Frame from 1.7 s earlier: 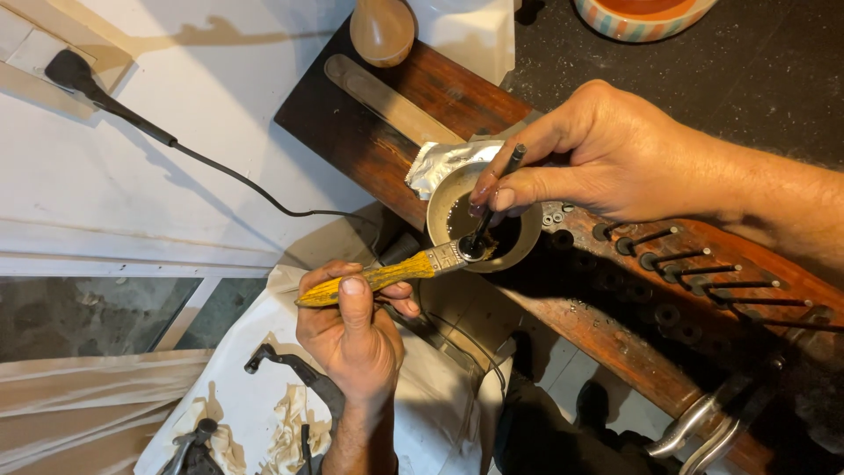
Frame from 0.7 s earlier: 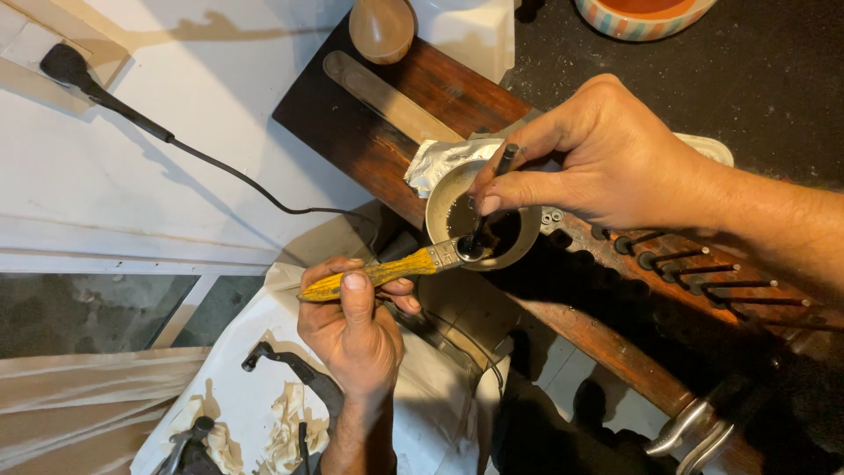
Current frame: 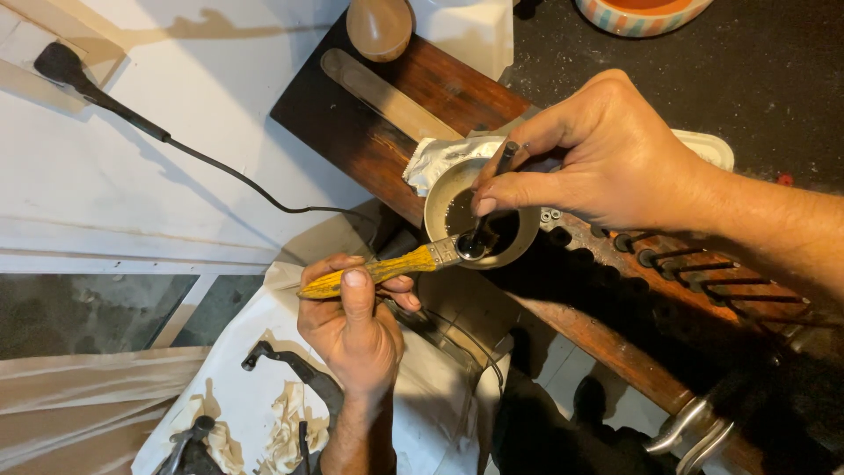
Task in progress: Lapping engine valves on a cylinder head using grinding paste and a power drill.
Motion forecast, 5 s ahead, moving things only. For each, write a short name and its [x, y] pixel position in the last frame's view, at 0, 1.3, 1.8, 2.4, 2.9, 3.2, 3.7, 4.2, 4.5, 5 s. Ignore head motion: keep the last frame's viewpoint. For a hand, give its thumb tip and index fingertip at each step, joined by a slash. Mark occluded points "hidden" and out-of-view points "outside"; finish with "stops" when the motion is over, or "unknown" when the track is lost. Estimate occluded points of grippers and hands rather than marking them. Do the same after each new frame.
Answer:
yellow-handled paintbrush: [393, 268] [413, 221] [407, 222] [390, 232] [383, 250] [377, 253] [373, 254] [377, 251] [389, 244] [441, 222]
dark engine valve: [489, 199] [497, 180] [497, 180] [503, 175] [497, 168] [486, 171] [481, 178] [483, 177] [490, 176] [550, 167]
left hand: [353, 275]/[348, 264] [407, 226]/[401, 216] [407, 220]/[400, 209] [384, 247]/[373, 235] [383, 278]/[359, 260] [372, 282]/[353, 266] [369, 282]/[348, 265] [373, 279]/[352, 262] [379, 267]/[359, 251] [446, 232]/[428, 220]
right hand: [486, 205]/[485, 192] [497, 172]/[499, 171] [504, 174]/[493, 166] [520, 168]/[490, 157] [517, 164]/[487, 152] [502, 168]/[473, 158] [490, 175]/[472, 166] [490, 175]/[474, 163] [496, 179]/[483, 164] [563, 164]/[551, 154]

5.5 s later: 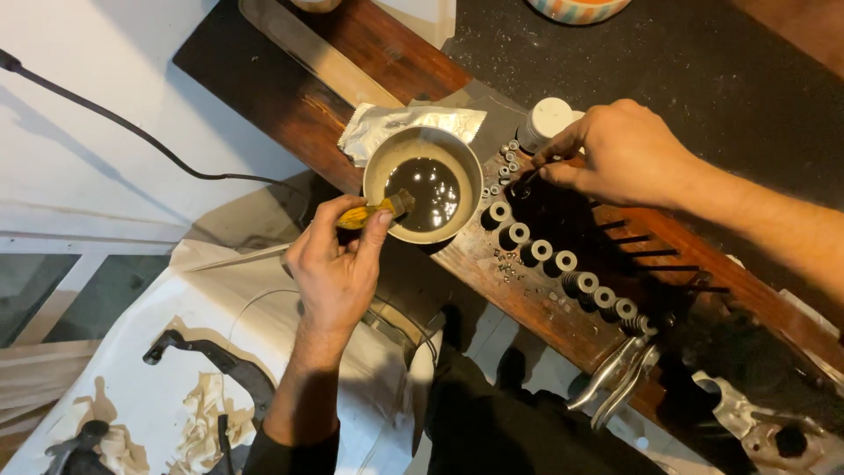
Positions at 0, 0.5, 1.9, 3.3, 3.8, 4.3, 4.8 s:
yellow-handled paintbrush: [376, 211] [376, 208] [374, 202] [463, 191] stops
dark engine valve: hidden hidden [559, 189] outside outside outside outside
left hand: [388, 213]/[367, 204] [386, 205]/[365, 199] [387, 203]/[367, 190] outside outside outside outside
right hand: [553, 175]/[554, 159] [535, 181]/[542, 168] [569, 185]/[596, 167] outside outside outside outside

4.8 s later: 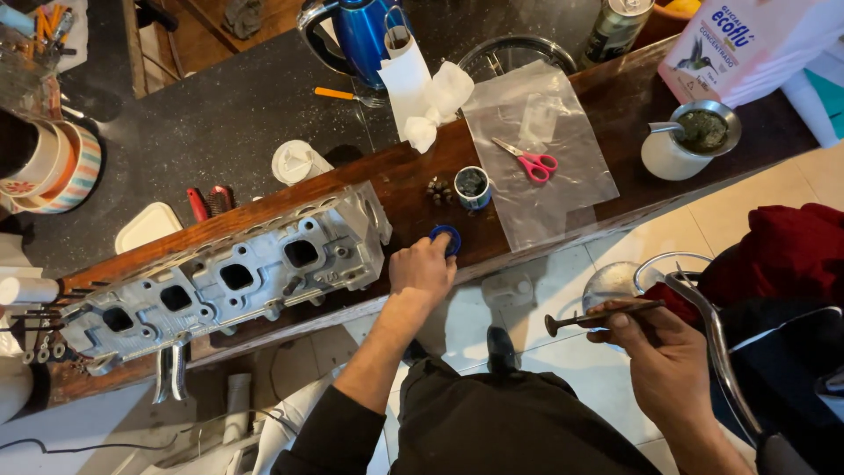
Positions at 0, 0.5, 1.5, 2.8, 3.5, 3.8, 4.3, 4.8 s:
dark engine valve: [600, 315] [596, 314] [530, 283] [512, 296] [517, 295] [508, 307] [509, 300] [512, 301]
left hand: [448, 259]/[443, 243] [448, 259]/[444, 246] [466, 421]/[460, 311] [458, 414]/[443, 326] [450, 390]/[426, 324] [454, 412]/[435, 308] [463, 417]/[442, 325] [477, 385]/[444, 336]
right hand: [618, 318]/[609, 305] [615, 317]/[605, 305] [559, 285]/[563, 263] [527, 292]/[535, 279] [528, 289]/[540, 282] [517, 301]/[530, 293] [519, 295]/[531, 285] [521, 291]/[529, 295]

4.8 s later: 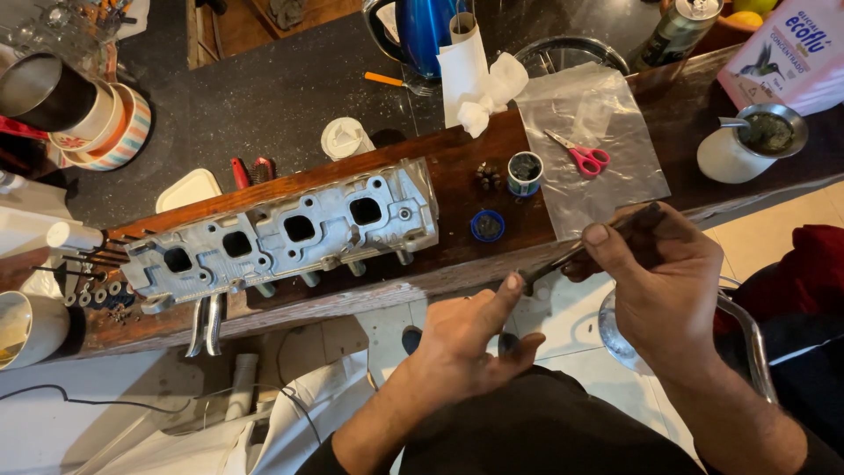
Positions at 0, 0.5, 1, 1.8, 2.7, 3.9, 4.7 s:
dark engine valve: [584, 247] [584, 253] [583, 248] [459, 268] outside outside outside
left hand: [533, 334]/[518, 273] [515, 315]/[522, 284] [493, 315]/[494, 281] [292, 472]/[274, 455] outside outside [125, 470]/[132, 452]
right hand: [594, 237]/[602, 241] [601, 236]/[610, 241] [605, 234]/[613, 239] [476, 245]/[471, 235] outside outside outside/[4, 370]

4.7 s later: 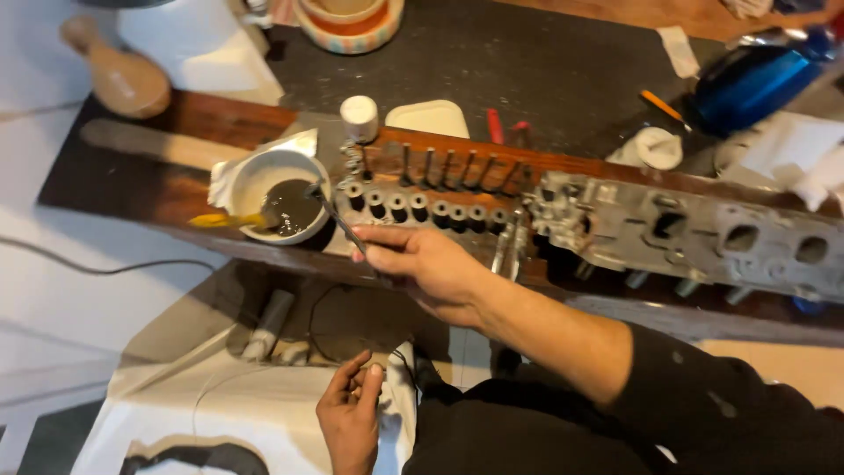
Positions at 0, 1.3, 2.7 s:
dark engine valve: [346, 231] [641, 167] [619, 182]
left hand: [377, 374]/[372, 358] [477, 361]/[454, 347] [497, 341]/[474, 332]
right hand: [374, 257]/[354, 233] [653, 181]/[636, 178] [632, 200]/[628, 204]

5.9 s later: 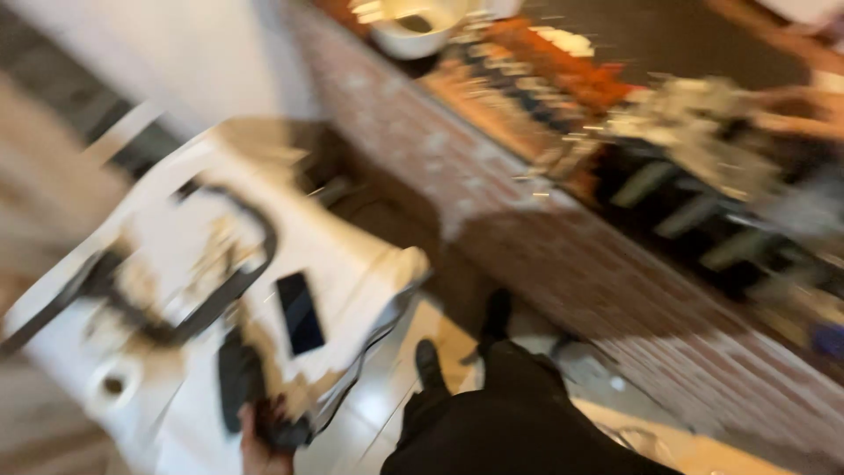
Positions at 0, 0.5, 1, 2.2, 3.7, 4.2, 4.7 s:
black power drill: [243, 380] [319, 361] [418, 337] [471, 333] [515, 349] hidden hidden
right hand: [735, 119]/[719, 100] [749, 124]/[735, 112] [707, 128]/[710, 107] [707, 120]/[713, 96] [699, 122]/[707, 106] [703, 117]/[708, 106] [705, 114]/[710, 107]

